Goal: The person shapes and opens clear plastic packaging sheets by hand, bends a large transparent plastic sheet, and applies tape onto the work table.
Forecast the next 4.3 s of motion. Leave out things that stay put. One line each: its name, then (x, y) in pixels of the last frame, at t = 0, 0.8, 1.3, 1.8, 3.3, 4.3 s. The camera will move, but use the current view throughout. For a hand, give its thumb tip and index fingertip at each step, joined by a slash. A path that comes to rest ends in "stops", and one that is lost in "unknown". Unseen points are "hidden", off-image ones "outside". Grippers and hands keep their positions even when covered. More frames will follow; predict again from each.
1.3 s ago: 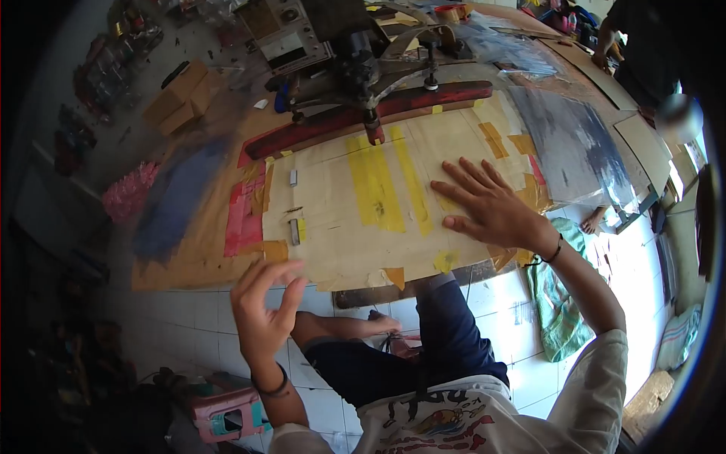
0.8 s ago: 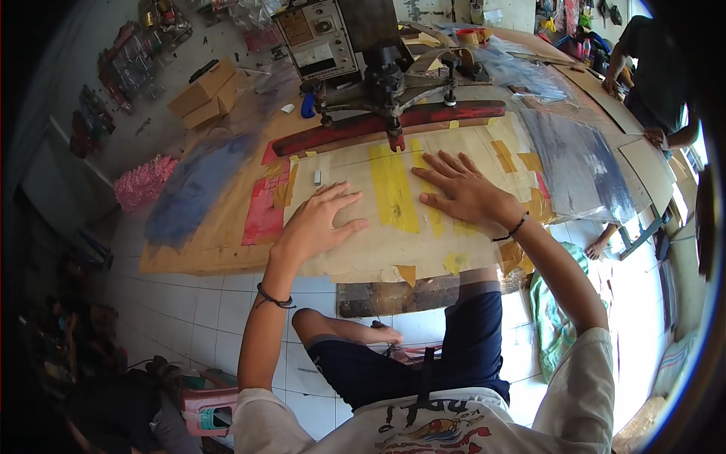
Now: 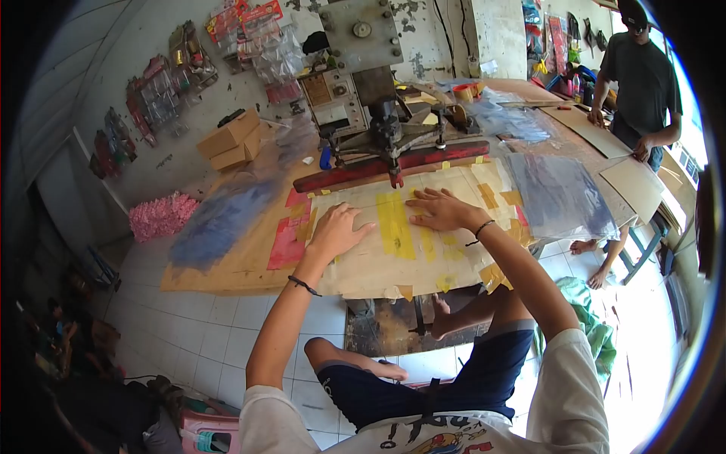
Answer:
left hand: (373, 228)/(355, 210) (366, 219)/(344, 199) (361, 219)/(345, 197) (360, 217)/(343, 196) (331, 223)/(332, 211) (335, 238)/(335, 231)
right hand: (413, 218)/(410, 199) (431, 199)/(431, 187) (432, 195)/(434, 183) (430, 194)/(434, 182) (445, 195)/(441, 192) (485, 239)/(481, 229)

